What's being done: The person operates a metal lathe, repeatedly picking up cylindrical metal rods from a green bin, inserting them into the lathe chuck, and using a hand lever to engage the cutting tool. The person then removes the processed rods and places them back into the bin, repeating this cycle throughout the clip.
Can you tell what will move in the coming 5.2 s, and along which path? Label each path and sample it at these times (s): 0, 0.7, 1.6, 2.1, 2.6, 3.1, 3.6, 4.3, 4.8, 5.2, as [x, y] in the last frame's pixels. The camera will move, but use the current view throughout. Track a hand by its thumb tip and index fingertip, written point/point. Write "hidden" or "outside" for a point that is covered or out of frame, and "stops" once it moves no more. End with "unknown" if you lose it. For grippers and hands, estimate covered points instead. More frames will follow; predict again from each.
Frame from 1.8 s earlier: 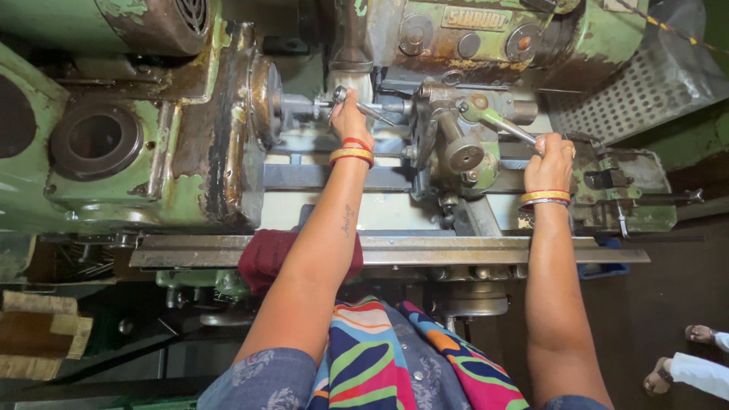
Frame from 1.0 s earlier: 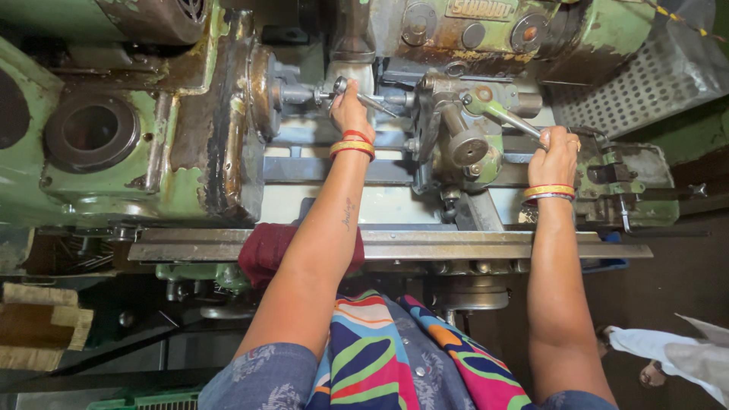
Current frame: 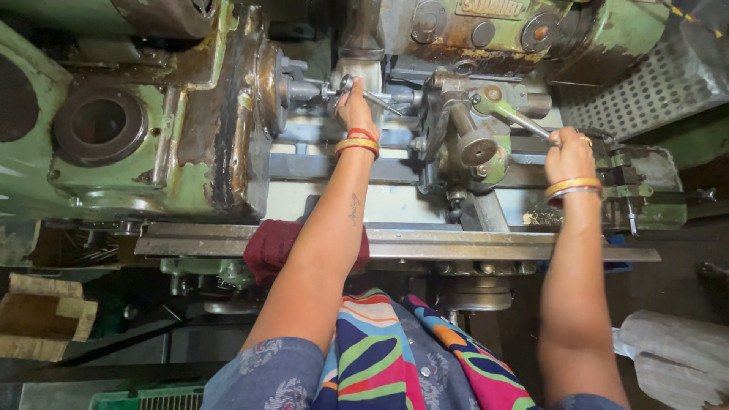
steel rod: [376, 97] [371, 123] [360, 113] [353, 117] [391, 129] [227, 294] [291, 380] [251, 401] outside outside
steel rod: [379, 101] [364, 105] [360, 95] [352, 101] stops
metal ring clamp with pin: [326, 91] [319, 108] hidden hidden hidden [193, 291] [291, 373] [303, 386] [400, 322] [410, 330]
metal ring clamp with pin: [346, 83] [333, 96] [324, 93] [314, 98] [314, 98] [314, 98] hidden hidden hidden hidden
small hex key: hidden hidden hidden [695, 225] [525, 280] [399, 322] [313, 357] hidden hidden hidden
left hand: [357, 68]/[361, 76] [337, 77]/[340, 85] [328, 68]/[336, 72] [332, 71]/[340, 79] [394, 150]/[370, 120] [225, 289]/[209, 286] [309, 370]/[292, 358] [304, 390]/[300, 380] outside/[212, 407] outside
right hand: [557, 144]/[555, 137] [560, 125]/[562, 125] [545, 159]/[544, 151] [686, 219]/[691, 199] [534, 265]/[533, 256] [391, 325]/[396, 317] [318, 348]/[316, 351] [324, 375]/[320, 386] [419, 325]/[420, 326] [433, 332]/[431, 335]

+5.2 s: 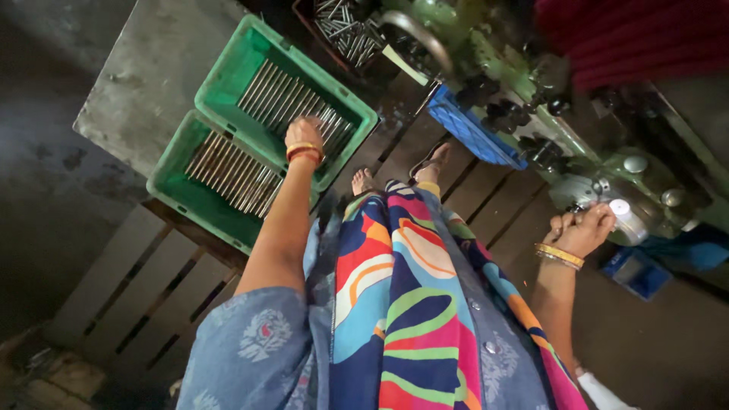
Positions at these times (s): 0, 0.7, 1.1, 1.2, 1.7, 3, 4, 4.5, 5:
steel rod: hidden hidden [281, 187] [252, 172] [457, 112] [430, 98] [299, 90] [270, 100] [297, 91]
metal ring clamp with pin: [600, 188] [581, 145] [560, 146] [561, 144] [485, 103] [489, 156] [299, 90] [270, 100] [297, 91]
small hex key: hidden hidden hidden hidden hidden [512, 135] [548, 241] [529, 264] [544, 235]
left hand: [317, 120]/[318, 116] [291, 198]/[288, 193] [288, 190]/[284, 189] [263, 177]/[259, 174] [452, 123]/[462, 93] [511, 158]/[476, 151] [326, 81]/[312, 87] [296, 91]/[281, 98] [325, 85]/[308, 93]
right hand: [607, 206]/[600, 208] [589, 164]/[580, 166] [570, 165]/[563, 166] [570, 164]/[564, 165] [496, 125]/[483, 131] [509, 142]/[492, 154] [551, 223]/[551, 223] [529, 246]/[530, 248] [545, 219]/[540, 219]

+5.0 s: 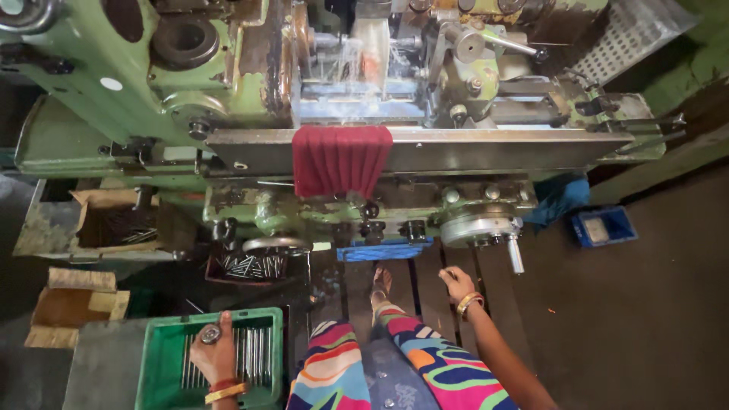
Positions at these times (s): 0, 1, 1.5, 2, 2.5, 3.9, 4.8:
steel rod: [210, 334] [383, 20] [400, 40] [398, 37] [395, 36] [396, 39] [382, 33]
metal ring clamp with pin: [210, 334] outside [376, 19] [370, 19] [365, 19] [367, 21] [353, 22]
left hand: [227, 314]/[220, 328] [390, 9]/[393, 8] [384, 17]/[383, 35] [372, 15]/[374, 19] [369, 16]/[369, 20] [372, 19]/[371, 19] [359, 16]/[363, 25]
right hand: [436, 264]/[437, 266] [554, 21]/[555, 15] [532, 48]/[531, 41] [532, 47]/[531, 43] [534, 50]/[531, 44] [535, 57]/[531, 43] [529, 48]/[530, 56]

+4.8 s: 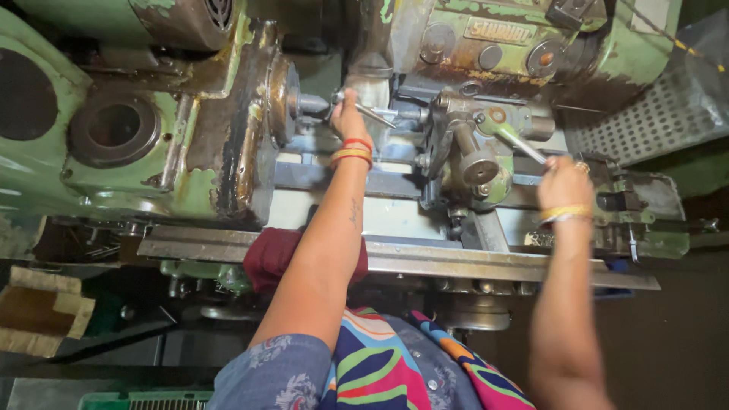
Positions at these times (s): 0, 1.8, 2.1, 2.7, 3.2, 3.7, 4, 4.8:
steel rod: [380, 112] hidden [375, 154] [271, 346] [263, 397] [241, 405] [252, 382] outside
metal ring clamp with pin: [339, 98] [333, 111] [333, 111] hidden hidden hidden hidden hidden
metal ring clamp with pin: [330, 114] hidden hidden [258, 336] [275, 377] [250, 394] [258, 346] [421, 327]
left hand: [351, 83]/[356, 90] [392, 151]/[382, 142] [381, 161]/[360, 130] [270, 342]/[253, 330] [275, 395]/[259, 382] [254, 398]/[237, 387] [262, 386]/[249, 375] outside
right hand: [550, 163]/[551, 168] [595, 284]/[582, 271] [527, 291]/[533, 291] [330, 326]/[325, 329] [304, 363]/[300, 372] [269, 380]/[265, 385] [281, 345]/[282, 345] [435, 332]/[437, 333]

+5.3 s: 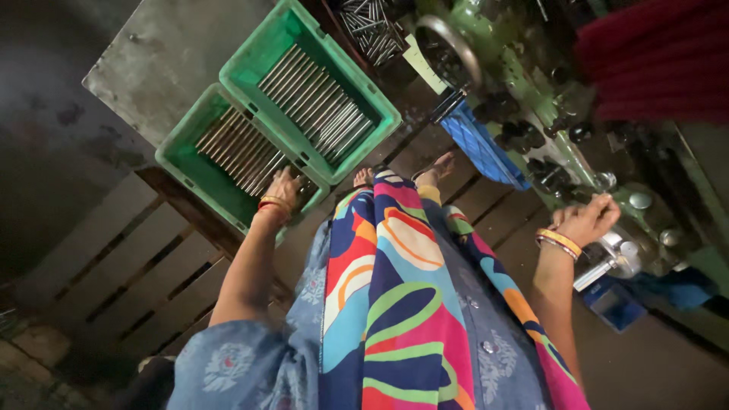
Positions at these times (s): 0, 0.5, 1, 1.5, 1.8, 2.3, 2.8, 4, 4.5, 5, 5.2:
steel rod: hidden [292, 183] [288, 133] [468, 134] [485, 121] [428, 124] [472, 127] hidden [339, 59] [455, 74] [637, 69]
metal ring clamp with pin: [607, 181] [588, 170] [539, 143] [484, 116] [488, 122] [486, 127] [472, 127] hidden [339, 59] [455, 74] [637, 69]
small hex key: hidden hidden hidden hidden [504, 137] [505, 145] [506, 151] [577, 258] [586, 240] hidden hidden
left hand: [303, 179]/[307, 174] [299, 200]/[300, 196] [293, 119]/[297, 110] [479, 134]/[491, 104] [493, 136]/[497, 116] [503, 133]/[483, 119] [496, 132]/[474, 123] [392, 31]/[366, 45] [369, 56]/[345, 73] [493, 70]/[468, 77] [706, 81]/[668, 63]
right hand: [612, 196]/[607, 197] [595, 184]/[588, 186] [552, 159]/[541, 162] [493, 137]/[480, 141] [509, 140]/[509, 137] [501, 134]/[481, 125] [516, 148]/[506, 154] [589, 262]/[577, 261] [597, 243]/[588, 244] [678, 231]/[670, 230] outside

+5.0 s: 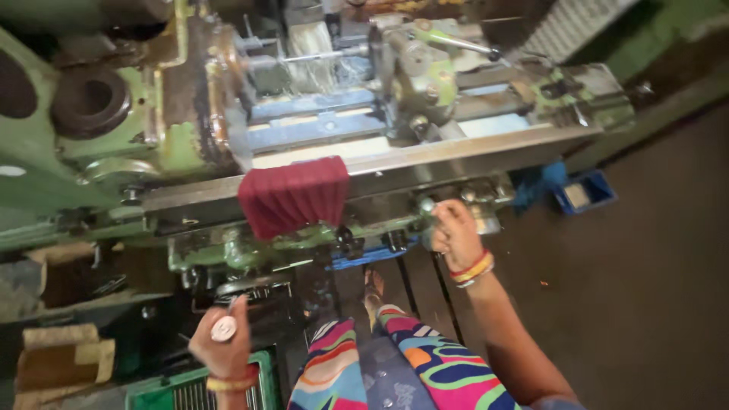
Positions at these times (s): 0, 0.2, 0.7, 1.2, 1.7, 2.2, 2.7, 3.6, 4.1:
steel rod: [310, 59] [310, 59] [310, 59] [310, 59] [310, 59] [310, 59] [310, 59] [338, 45] [346, 78]
steel rod: [223, 329] [252, 257] [337, 75] [340, 57] [338, 54] [339, 56] [340, 52] [342, 53] [336, 62]
metal ring clamp with pin: [280, 61] [280, 61] [280, 61] [280, 61] [280, 61] [280, 61] [280, 61] [292, 58] [294, 70]
metal ring clamp with pin: [223, 329] [252, 257] [304, 46] [309, 41] [304, 41] [305, 45] [304, 39] [307, 39] [302, 52]
left hand: [241, 297]/[234, 317] [288, 216]/[264, 233] [313, 28]/[316, 34] [318, 27]/[322, 37] [310, 23]/[316, 32] [310, 27]/[315, 35] [312, 24]/[319, 29] [314, 25]/[320, 35] [304, 34]/[311, 44]
right hand: [441, 209]/[439, 213] [458, 147]/[457, 151] [508, 20]/[507, 10] [491, 45]/[488, 40] [491, 46]/[490, 42] [496, 47]/[493, 43] [495, 42]/[493, 41] [501, 46]/[498, 44] [497, 49]/[497, 48]

